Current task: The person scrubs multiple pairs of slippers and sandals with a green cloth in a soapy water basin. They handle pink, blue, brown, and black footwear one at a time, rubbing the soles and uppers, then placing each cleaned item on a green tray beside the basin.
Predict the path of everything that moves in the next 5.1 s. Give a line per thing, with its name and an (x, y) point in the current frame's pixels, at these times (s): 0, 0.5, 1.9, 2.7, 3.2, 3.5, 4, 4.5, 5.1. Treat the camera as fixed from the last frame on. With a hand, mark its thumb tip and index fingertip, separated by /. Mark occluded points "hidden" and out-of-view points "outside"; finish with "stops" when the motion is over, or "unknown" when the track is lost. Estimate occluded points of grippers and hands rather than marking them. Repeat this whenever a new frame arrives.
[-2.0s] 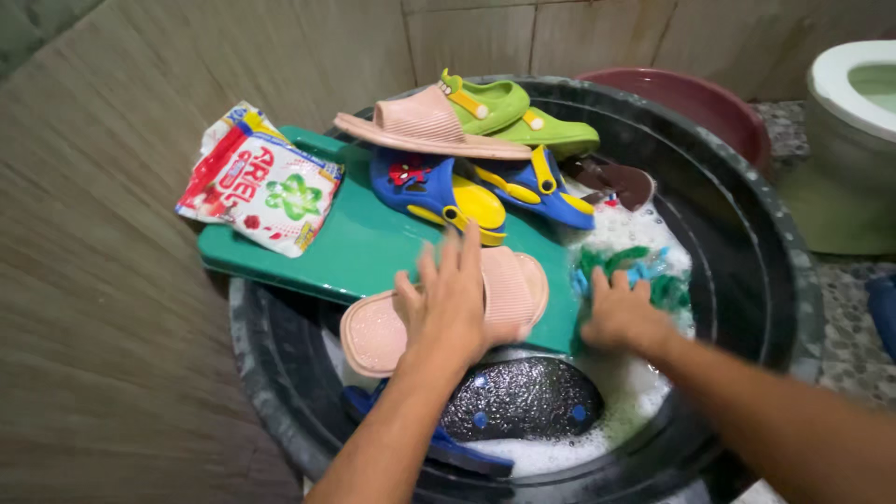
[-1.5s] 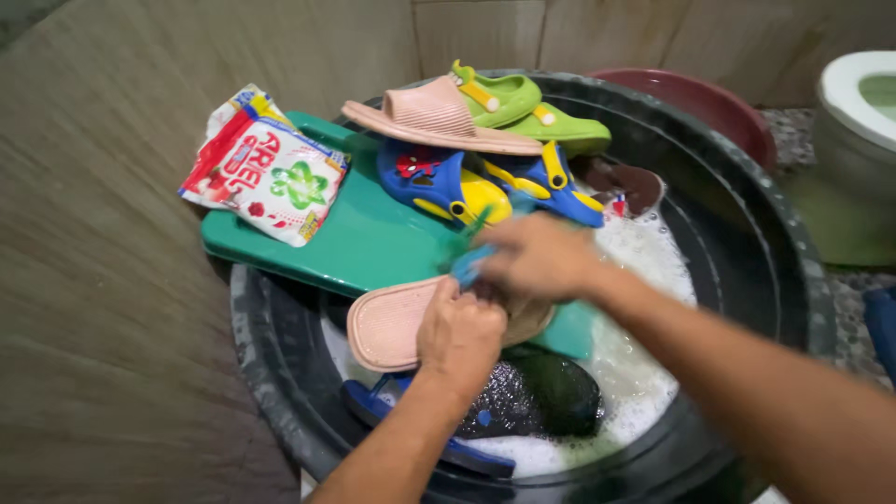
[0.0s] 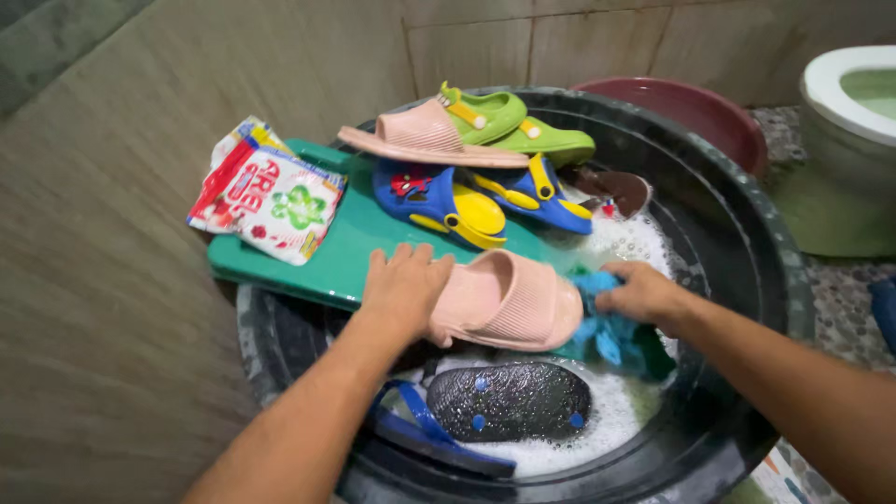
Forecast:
pink slide slipper: (479, 298) (529, 326) (470, 282) (477, 281) (482, 282) (473, 288) stops
green and blue cloth: (616, 330) (617, 322) (526, 300) (612, 304) (565, 263) (529, 259) (515, 246) (543, 263) (606, 295)
left hand: (444, 350)/(447, 264) (519, 300)/(565, 218) (460, 332)/(460, 246) (467, 328)/(461, 250) (475, 336)/(462, 251) (472, 337)/(461, 253) (468, 332)/(459, 255) (473, 333)/(465, 256) (475, 339)/(462, 252)
right hand: (599, 308)/(588, 290) (607, 303)/(593, 277) (489, 296)/(476, 266) (606, 271)/(620, 249) (571, 256)/(573, 241) (499, 291)/(503, 264) (511, 281)/(502, 259) (543, 269)/(544, 251) (589, 269)/(633, 249)

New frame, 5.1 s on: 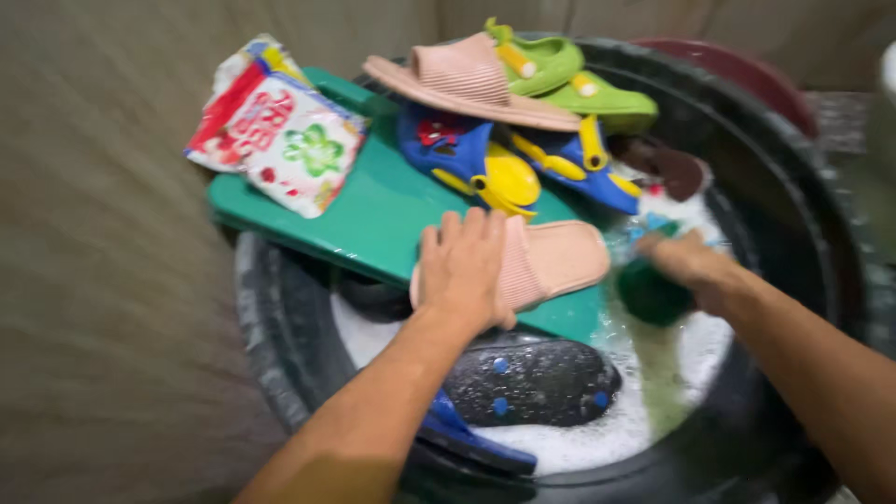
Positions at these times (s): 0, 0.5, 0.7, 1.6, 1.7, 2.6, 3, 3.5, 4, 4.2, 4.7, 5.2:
pink slide slipper: (512, 266) (513, 264) (519, 264) (516, 270) (516, 269) (517, 270) (521, 274) (522, 269) (517, 270) (517, 277) (522, 275) (515, 352)
green and blue cloth: (651, 277) (652, 312) (624, 279) (615, 311) (628, 300) (646, 263) (604, 296) (586, 314) (605, 270) (580, 328) (666, 303) (585, 273)
left hand: (509, 324)/(499, 225) (509, 327)/(496, 223) (512, 325)/(497, 221) (507, 326)/(496, 219) (506, 327)/(497, 222) (509, 328)/(494, 222) (511, 330)/(498, 225) (514, 331)/(502, 231) (509, 331)/(496, 232) (516, 331)/(503, 226) (523, 279)/(551, 241) (528, 340)/(466, 250)
right hand: (634, 248)/(685, 227) (629, 293)/(631, 266) (589, 252)/(609, 204) (557, 246)/(564, 243) (575, 236)/(586, 240) (646, 259)/(664, 247) (560, 259)/(570, 223) (537, 265)/(536, 238) (576, 246)/(582, 233) (549, 284)/(553, 258) (646, 264)/(656, 244) (578, 271)/(571, 244)

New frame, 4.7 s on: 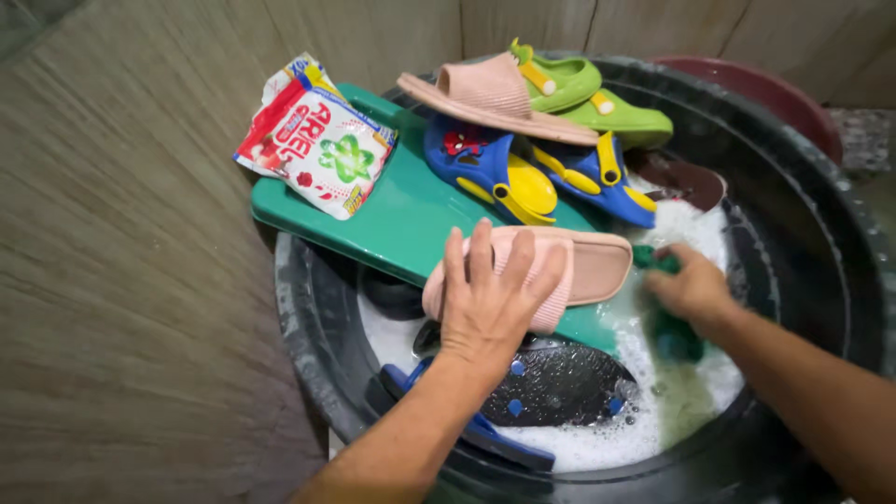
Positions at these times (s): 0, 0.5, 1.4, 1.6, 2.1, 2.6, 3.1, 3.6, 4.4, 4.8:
pink slide slipper: (529, 274) (516, 347) (533, 274) (522, 288) (501, 277) (514, 222) (469, 247) (578, 203) (598, 101) (598, 101)
green and blue cloth: (668, 311) (602, 277) (632, 248) (569, 240) (701, 304) (668, 295) (568, 218) (688, 317) (710, 338) (700, 351)
brown flip-flop: (680, 181) (680, 181) (680, 181) (680, 181) (680, 181) (680, 181) (680, 181) (680, 181) (680, 181) (699, 188)
left hand: (531, 279)/(557, 243) (533, 336)/(477, 251) (512, 283)/(513, 258) (505, 277)/(513, 252) (462, 266)/(439, 238) (502, 225)/(508, 210) (478, 257)/(474, 222) (526, 245)/(538, 205) (550, 227)/(584, 202) (590, 183)/(578, 146)
right hand: (649, 273)/(659, 254) (582, 275)/(576, 250) (592, 201)/(604, 193) (550, 236)/(557, 224) (659, 275)/(680, 257) (616, 225)/(619, 210) (519, 212)/(506, 182) (657, 254)/(645, 248) (634, 287)/(651, 292) (671, 206)/(656, 196)

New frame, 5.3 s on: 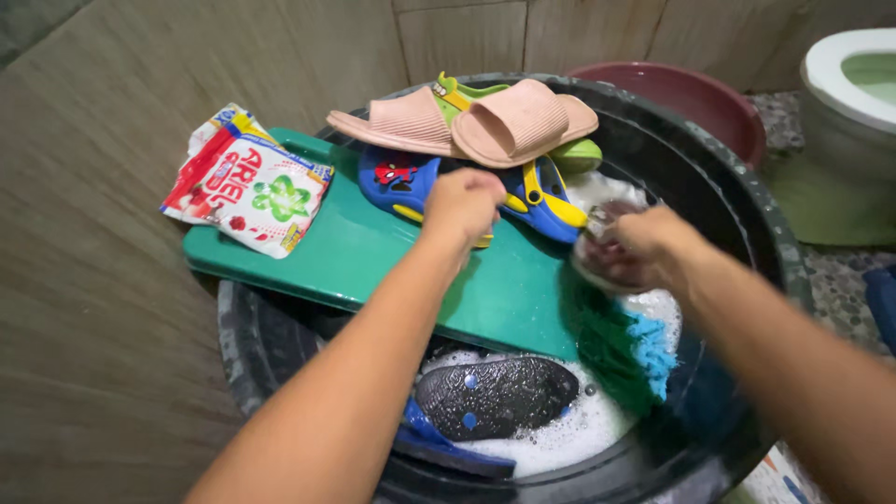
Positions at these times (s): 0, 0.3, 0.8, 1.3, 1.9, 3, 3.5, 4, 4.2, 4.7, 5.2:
green and blue cloth: (626, 350) (626, 350) (643, 352) (616, 312) (534, 303) (500, 305) (533, 303) (596, 311) (560, 290) (506, 308) (621, 324)
brown flip-flop: (616, 252) (506, 334) (569, 339) (509, 270) (449, 303) (445, 307) (445, 310) (450, 304) (451, 308) (469, 313) (501, 317)
left hand: (500, 192)/(505, 195) (506, 289)/(487, 286) (519, 299)/(506, 302) (477, 280)/(465, 267) (478, 340)/(432, 265) (472, 347)/(435, 282) (475, 349)/(439, 286) (448, 349)/(412, 267) (461, 335)/(415, 257) (450, 313)/(421, 276) (476, 317)/(452, 278)
right hand: (596, 235)/(588, 229) (544, 295)/(526, 291) (622, 307)/(630, 304) (619, 269)/(605, 252) (485, 281)/(494, 252) (478, 292)/(481, 282) (490, 302)/(492, 288) (572, 291)/(581, 261) (547, 259)/(545, 245) (463, 301)/(464, 287) (608, 278)/(605, 267)

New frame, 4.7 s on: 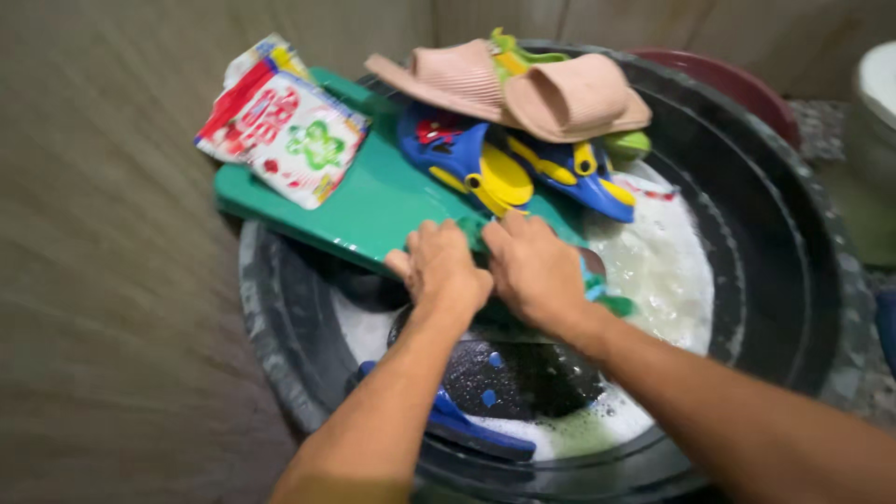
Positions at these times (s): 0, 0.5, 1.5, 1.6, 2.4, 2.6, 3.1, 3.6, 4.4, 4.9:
green and blue cloth: (553, 273) (651, 308) (599, 266) (641, 269) (603, 272) (572, 266) (616, 286) (630, 294) (618, 266) (560, 252)
brown flip-flop: (515, 273) (558, 273) (527, 281) (536, 275) (543, 280) (527, 278) (543, 286) (538, 275) (542, 241) (519, 253)
left hand: (484, 276)/(458, 235) (517, 280)/(499, 237) (492, 301)/(485, 292) (487, 299)/(482, 285) (498, 312)/(494, 296) (499, 311)/(491, 290) (504, 313)/(497, 305) (497, 326)/(475, 277) (523, 267)/(511, 228) (523, 269)/(511, 254)
right hand: (500, 265)/(502, 251) (642, 263)/(639, 252) (598, 232)/(588, 218) (646, 251)/(632, 234) (587, 224)/(582, 214) (593, 247)/(578, 223) (603, 232)/(595, 213) (632, 244)/(625, 243) (618, 222)/(609, 201) (566, 249)/(554, 224)

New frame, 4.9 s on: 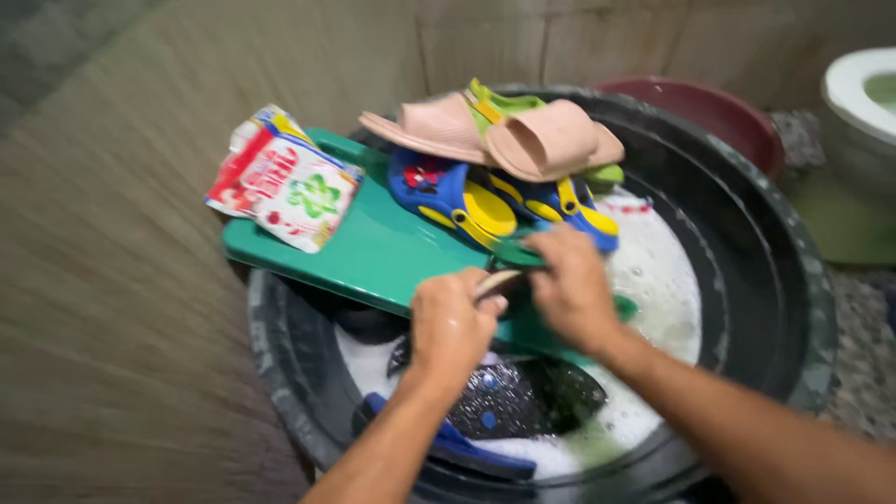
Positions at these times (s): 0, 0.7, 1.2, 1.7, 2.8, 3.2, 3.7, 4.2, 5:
green and blue cloth: (539, 280) (616, 330) (570, 278) (561, 298) (598, 316) (623, 297) (599, 306) (606, 327) (637, 306)
brown flip-flop: (500, 284) (537, 293) (542, 275) (533, 284) (542, 289) (541, 294) (542, 292) (538, 297) (549, 293)
left hand: (505, 299)/(493, 286) (513, 320)/(503, 243) (526, 286)/(515, 281) (527, 291)/(523, 283) (523, 322)/(505, 305) (519, 319)/(506, 311) (525, 318)/(509, 276) (526, 327)/(511, 270) (532, 324)/(520, 316)
right hand: (544, 277)/(531, 255) (582, 309)/(592, 281) (568, 263)/(557, 245) (567, 283)/(549, 249) (570, 309)/(553, 270) (577, 291)/(560, 253) (571, 275)/(575, 260) (556, 293)/(558, 259) (589, 270)/(595, 269)

